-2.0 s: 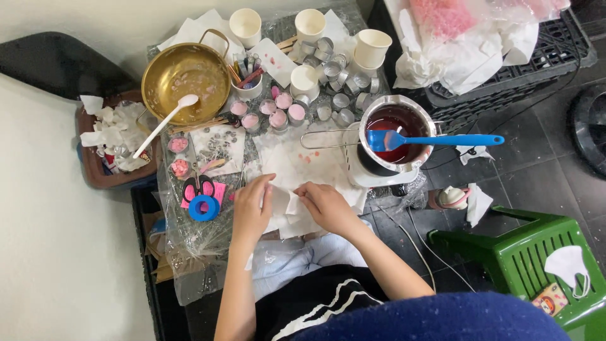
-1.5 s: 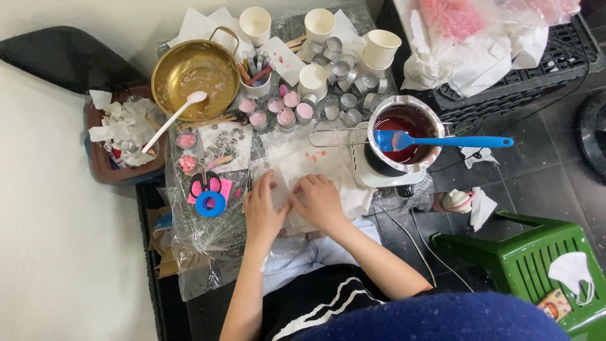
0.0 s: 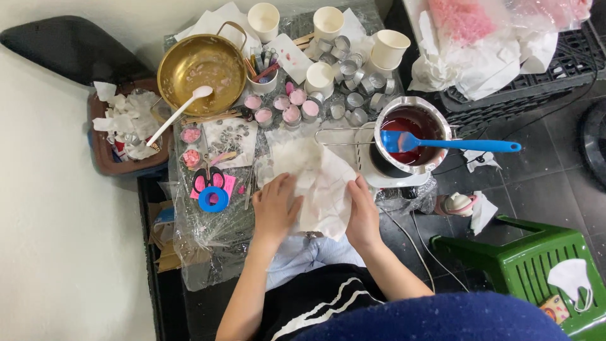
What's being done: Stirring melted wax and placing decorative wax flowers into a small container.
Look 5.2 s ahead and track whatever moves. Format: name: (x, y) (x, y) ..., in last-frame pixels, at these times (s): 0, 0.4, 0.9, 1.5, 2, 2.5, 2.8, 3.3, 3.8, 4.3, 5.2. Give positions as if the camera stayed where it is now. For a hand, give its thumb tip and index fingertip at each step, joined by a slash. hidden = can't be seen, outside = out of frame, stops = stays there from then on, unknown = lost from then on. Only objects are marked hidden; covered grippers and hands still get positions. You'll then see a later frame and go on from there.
wax-stained white paper towel: (322, 192) (317, 196) (298, 186) (298, 183) (322, 182) stops
pink plastic bag of tissues: (559, 13) (559, 13) (559, 13) (559, 13) (559, 13) (559, 13) (559, 13) outside outside outside outside
left hand: (301, 199)/(293, 177) (290, 190)/(294, 179) (268, 177)/(263, 173) (282, 179)/(275, 160) (306, 192)/(303, 165) (343, 159)/(344, 132) (461, 150)/(474, 128) (463, 75)/(471, 58) (473, 51)/(464, 47) (527, 41)/outside (535, 61)/(535, 38)
right hand: (355, 185)/(346, 170) (344, 187)/(334, 184) (331, 173)/(336, 159) (302, 188)/(313, 158) (304, 184)/(308, 156) (405, 262)/(393, 202) outside (552, 23)/(549, 11) (539, 14)/(539, 17) outside outside

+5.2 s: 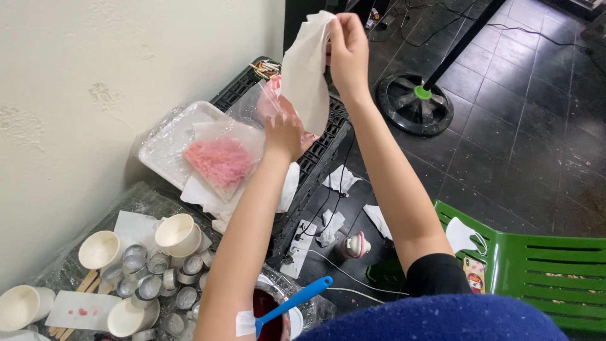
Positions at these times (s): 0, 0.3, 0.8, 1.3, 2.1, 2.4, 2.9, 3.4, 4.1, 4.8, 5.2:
clean white paper towel: (307, 71) (266, 66) hidden hidden outside outside stops
steel melting pot with wire handle: (265, 313) (265, 313) (265, 313) (265, 313) (265, 313) (265, 313) (265, 313) (265, 313) (265, 313) (217, 335) outside
blue silicone spatula: (289, 303) (289, 303) (289, 303) (289, 303) (289, 303) (289, 303) (289, 303) (289, 303) (289, 303) outside outside
pink plastic bag of tissues: (280, 109) (153, 309) stops
left hand: (312, 139)/(298, 122) (262, 81)/(264, 62) (30, 269)/(35, 255) outside outside outside outside outside outside outside outside
right hand: (330, 24)/(326, 30) (334, 33)/(325, 42) (184, 264)/(153, 205) outside outside outside outside outside (291, 310)/(284, 293) outside outside

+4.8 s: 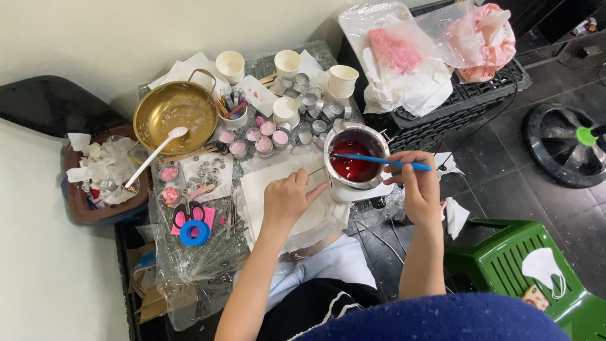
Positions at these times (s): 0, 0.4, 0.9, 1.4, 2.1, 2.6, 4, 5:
steel melting pot with wire handle: (356, 156) (310, 189) (282, 207) (286, 204) stops
blue silicone spatula: (381, 161) (342, 194) (302, 215) (308, 210) (304, 199) (310, 213) (309, 201) (304, 213)
left hand: (327, 185)/(303, 182) (272, 222)/(246, 224) (250, 245)/(228, 247) (246, 226)/(224, 217) (242, 227)/(218, 223) stops
right hand: (407, 164)/(407, 159) (367, 188)/(361, 195) (310, 213)/(305, 215) (317, 211)/(313, 214) (308, 206)/(307, 202) (320, 202)/(316, 204) (311, 200)/(309, 196) (308, 206)/(306, 206)

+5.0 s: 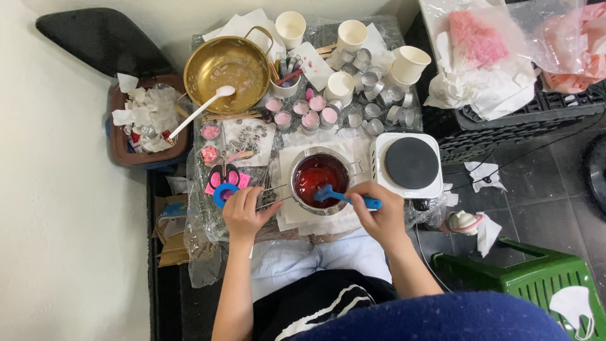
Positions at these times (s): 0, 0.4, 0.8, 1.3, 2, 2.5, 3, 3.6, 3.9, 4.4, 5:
blue silicone spatula: (346, 197) (346, 185) (354, 197) (349, 184) (345, 194) (351, 191) (350, 187) (335, 189) (357, 195) (356, 188) (352, 193)
right hand: (357, 190)/(355, 191) (350, 192)/(351, 187) (368, 182)/(364, 188) (353, 179)/(353, 180) (359, 178)/(356, 185) (362, 177)/(358, 182) (355, 181)/(356, 183) (348, 194)/(341, 183) (368, 194)/(361, 189) (366, 182)/(361, 183) (360, 183)/(358, 192)

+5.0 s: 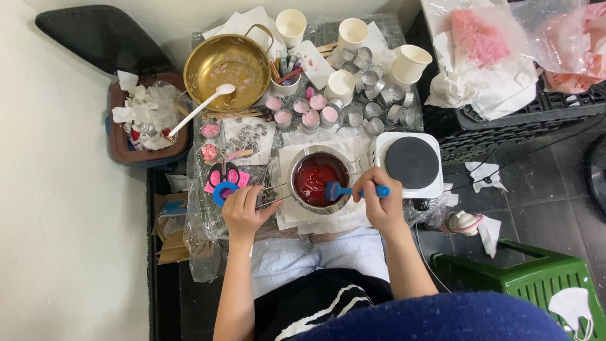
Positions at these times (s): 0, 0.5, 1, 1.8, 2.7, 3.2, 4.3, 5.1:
blue silicone spatula: (354, 191) (345, 186) (340, 185) (344, 179) (346, 185) (350, 177) (344, 182) (350, 175)
right hand: (362, 181)/(360, 191) (351, 173)/(350, 183) (349, 173)/(348, 178) (356, 166)/(353, 174) (352, 172)/(352, 179) (365, 161)/(361, 172) (352, 168)/(350, 179) (359, 163)/(357, 171)

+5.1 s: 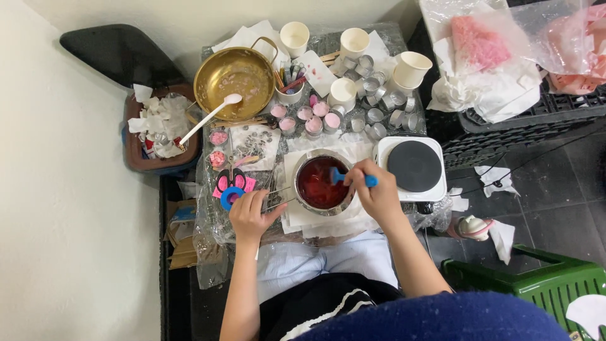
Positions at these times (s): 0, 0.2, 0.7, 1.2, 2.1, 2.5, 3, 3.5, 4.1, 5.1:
steel melting pot with wire handle: (324, 182) (324, 183) (324, 182) (318, 191) (351, 155) (354, 148) stops
blue silicone spatula: (352, 178) (356, 187) (347, 189) (356, 187) (372, 173) stops
left hand: (285, 200)/(265, 193) (285, 200)/(265, 193) (285, 203)/(265, 195) (282, 217)/(260, 209) (332, 209)/(320, 191) (358, 220)/(342, 189) (352, 221)/(337, 188) (312, 172)/(302, 153) (318, 134)/(307, 121) (317, 138)/(311, 112)
right hand: (361, 166)/(359, 175) (360, 173)/(357, 183) (354, 178)/(352, 184) (363, 174)/(359, 186) (379, 174)/(379, 170) (378, 172)/(377, 169) (376, 184)/(374, 182) (376, 184)/(375, 183) (374, 177)/(373, 176) (374, 177)/(372, 174)

